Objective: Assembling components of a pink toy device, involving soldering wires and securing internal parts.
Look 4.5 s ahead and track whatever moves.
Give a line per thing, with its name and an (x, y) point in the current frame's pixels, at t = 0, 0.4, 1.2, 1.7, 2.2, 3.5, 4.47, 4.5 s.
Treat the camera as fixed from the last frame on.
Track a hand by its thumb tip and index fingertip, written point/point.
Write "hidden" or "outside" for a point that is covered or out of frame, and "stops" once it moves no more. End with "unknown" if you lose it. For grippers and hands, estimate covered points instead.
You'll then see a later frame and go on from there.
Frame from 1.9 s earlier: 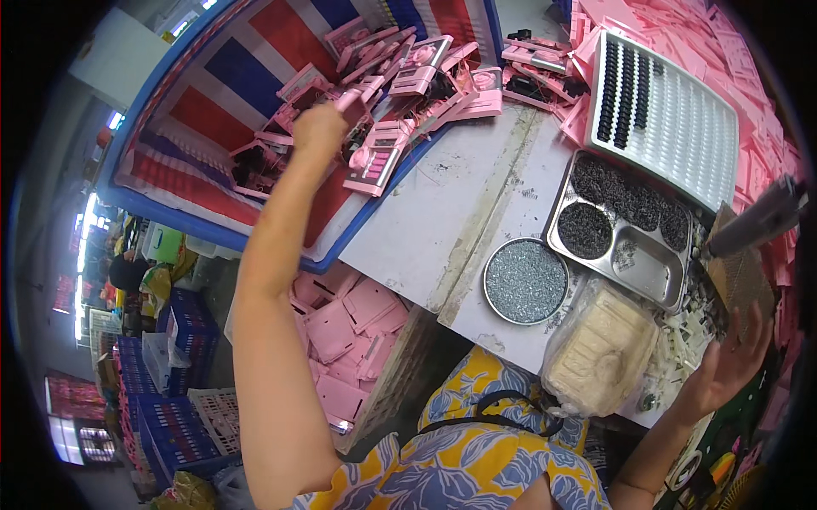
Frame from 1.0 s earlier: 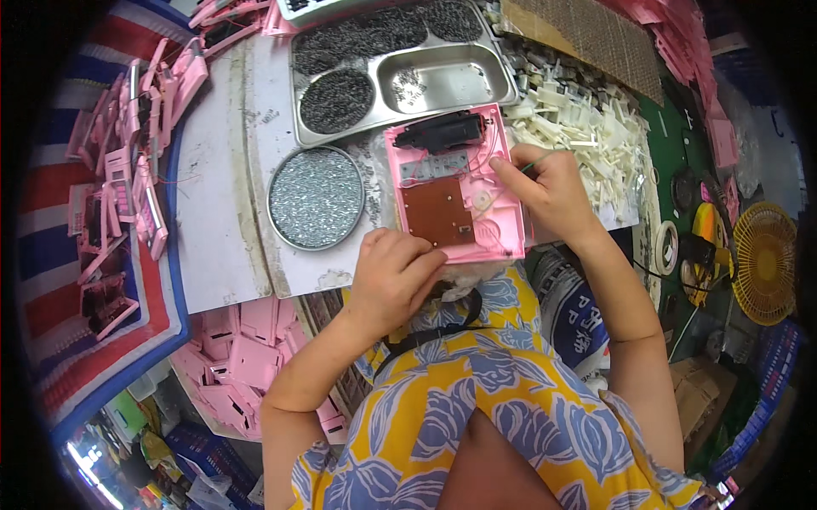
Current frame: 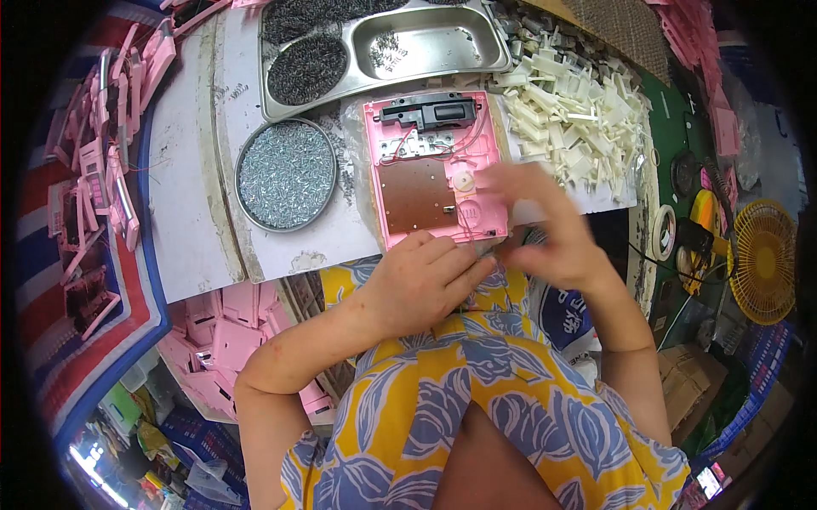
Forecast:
small round black speaker: hidden hidden hidden outside (518, 150) (470, 211) stops
white plastic latch piece: hidden hidden hidden hidden hidden (567, 104) (502, 190) (536, 176)
left hand: (464, 290)/(484, 266) (382, 245)/(378, 249) (403, 261)/(403, 245) (404, 265)/(402, 252) (410, 266)/(407, 251) (397, 71)/(384, 60) (433, 197)/(434, 180) (439, 203)/(439, 182)
right hand: (497, 267)/(491, 198) (460, 269)/(443, 241) (498, 49)/(497, 45) outside (526, 161)/(523, 136) (564, 116)/(570, 107) (512, 198)/(511, 160) (527, 192)/(526, 153)

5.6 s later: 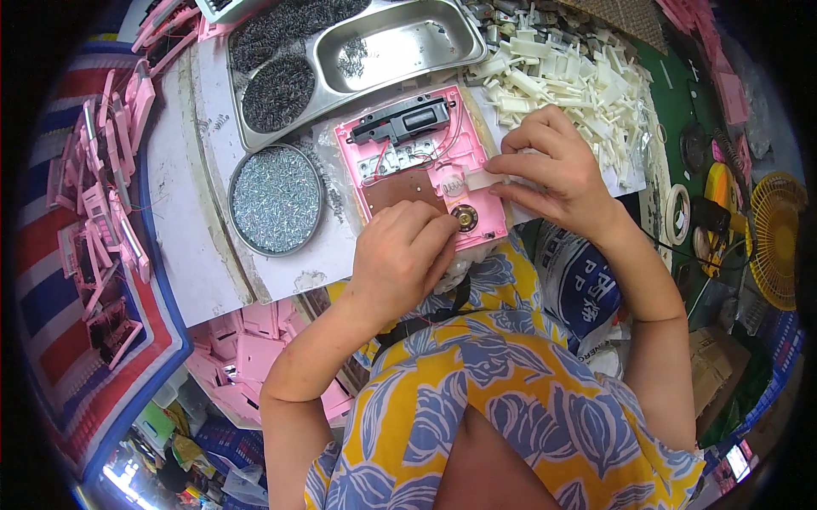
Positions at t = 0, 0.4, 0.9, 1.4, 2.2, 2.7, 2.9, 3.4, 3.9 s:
white plastic latch piece: (483, 178) (469, 179) stops
small metal motor with white cap: hidden hidden hidden hidden hidden hidden (575, 28) (536, 79) (536, 173)
left hand: (446, 238)/(451, 224) (455, 246)/(433, 213) (457, 246)/(429, 208) (456, 253)/(454, 197) (378, 38)/(383, 23) (359, 211)/(356, 203) (381, 223)/(376, 213) (514, 99)/(505, 80) (522, 191)/(517, 174)
right hand: (501, 189)/(498, 165) (488, 189)/(483, 166) (489, 191)/(486, 168) (473, 192)/(467, 172) (634, 128)/(638, 119) (563, 35)/(577, 36) (566, 33)/(583, 32) (551, 97)/(556, 78) (540, 202)/(537, 146)

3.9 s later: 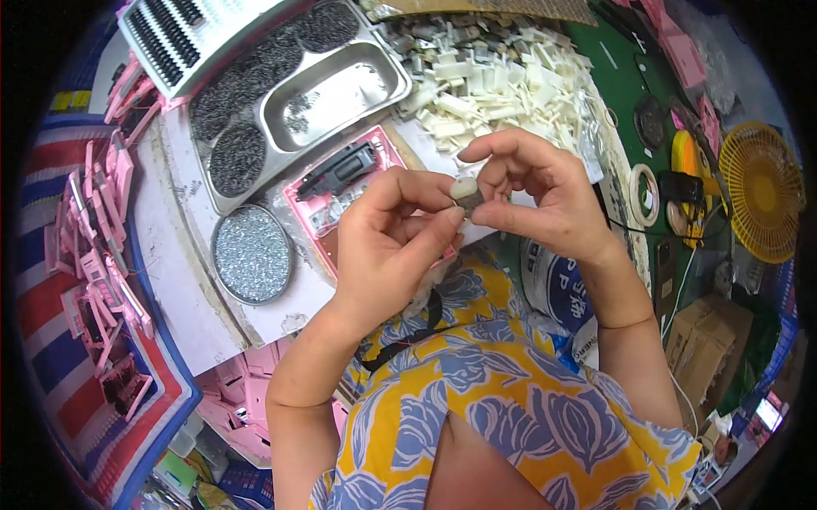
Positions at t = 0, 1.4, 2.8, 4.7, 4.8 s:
small metal motor with white cap: (466, 195) (504, 191) (465, 262) (401, 178) (401, 177)
left hand: (455, 215)/(447, 201) (404, 277)/(402, 262) (446, 276)/(425, 264) (343, 231)/(336, 231) (347, 231)/(337, 230)
right hand: (475, 221)/(463, 169) (514, 200)/(496, 172) (461, 277)/(459, 217) (418, 179)/(405, 163) (418, 179)/(404, 163)

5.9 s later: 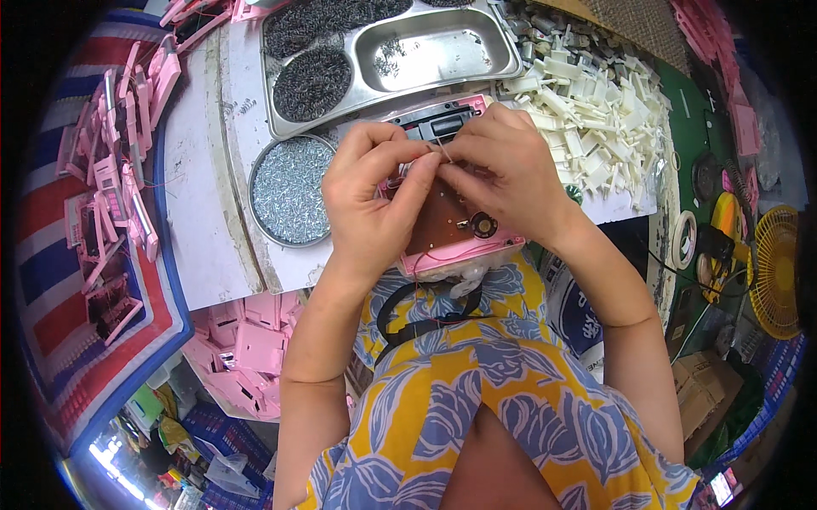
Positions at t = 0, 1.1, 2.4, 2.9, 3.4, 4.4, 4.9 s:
black soldering iron: hidden hidden hidden hidden (590, 231) (586, 225) (590, 209)
left hand: (426, 158)/(422, 148) (429, 179)/(425, 155) (450, 173)/(452, 168) (463, 167)/(460, 161) (476, 165)/(469, 154) stops
right hand: (449, 170)/(451, 160) (452, 175)/(457, 168) (659, 174)/(665, 162) (758, 264)/(754, 264) (582, 235)/(596, 213) (572, 232)/(591, 215) (579, 217)/(598, 198)

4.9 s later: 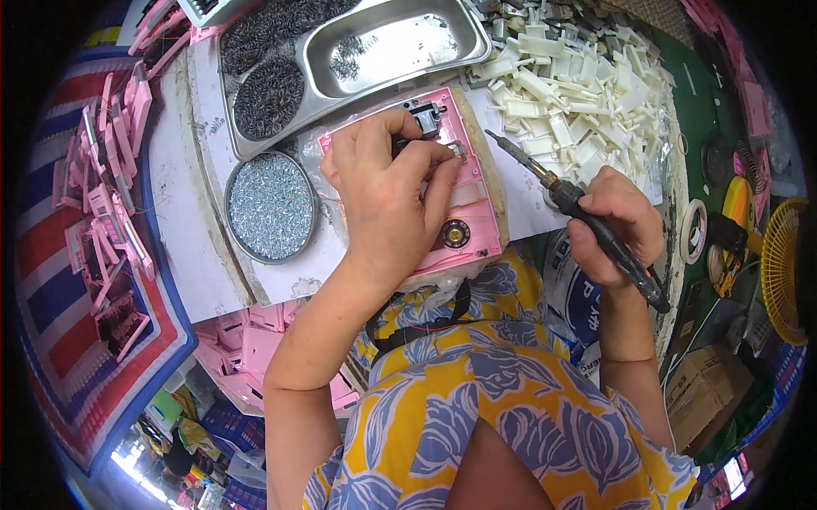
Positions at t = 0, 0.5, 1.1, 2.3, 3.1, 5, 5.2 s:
black soldering iron: (577, 212) (559, 214) (568, 215) (582, 184) (430, 115) (514, 198) (530, 192)
left hand: (448, 165)/(443, 156) (446, 159)/(436, 155) (451, 155)/(439, 150) (357, 210)/(341, 194) (397, 171)/(392, 166) (399, 160)/(387, 163) (392, 157)/(380, 156)
right hand: (566, 220)/(586, 198) (541, 216)/(555, 198) (551, 216)/(568, 202) (576, 197)/(596, 173) (405, 161)/(387, 89) (506, 208)/(494, 185) (520, 205)/(513, 174)

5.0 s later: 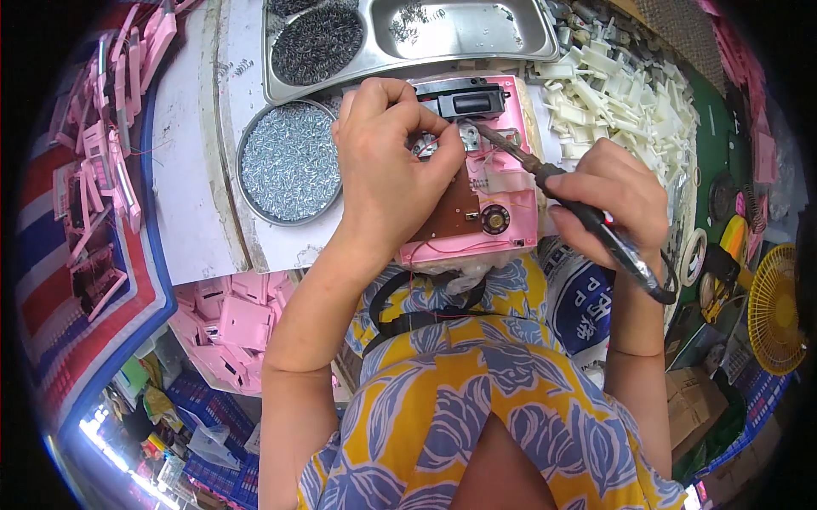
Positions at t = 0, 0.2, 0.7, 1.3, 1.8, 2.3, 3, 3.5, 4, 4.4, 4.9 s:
black soldering iron: (568, 194) (585, 191) (566, 182) (602, 193) (644, 201) (666, 208) (651, 204) (602, 260) (597, 253) (618, 255) (609, 261)
left hand: (447, 135)/(435, 136) (441, 131)/(429, 128) (441, 132)/(427, 127) (448, 134)/(436, 134) (464, 175)/(463, 145) (504, 201)/(508, 194) (491, 206)/(491, 198) (490, 203)/(487, 193) (486, 204)/(489, 191) (491, 205)/(491, 196) (486, 211)/(502, 200)
right hand: (554, 203)/(556, 177) (570, 202)/(575, 171) (553, 187)/(548, 160) (591, 204)/(597, 170) (637, 214)/(649, 182) (659, 224)/(674, 189) (642, 217)/(656, 185) (595, 270)/(598, 242) (584, 261)/(585, 235) (609, 263)/(612, 234) (600, 270)/(602, 244)

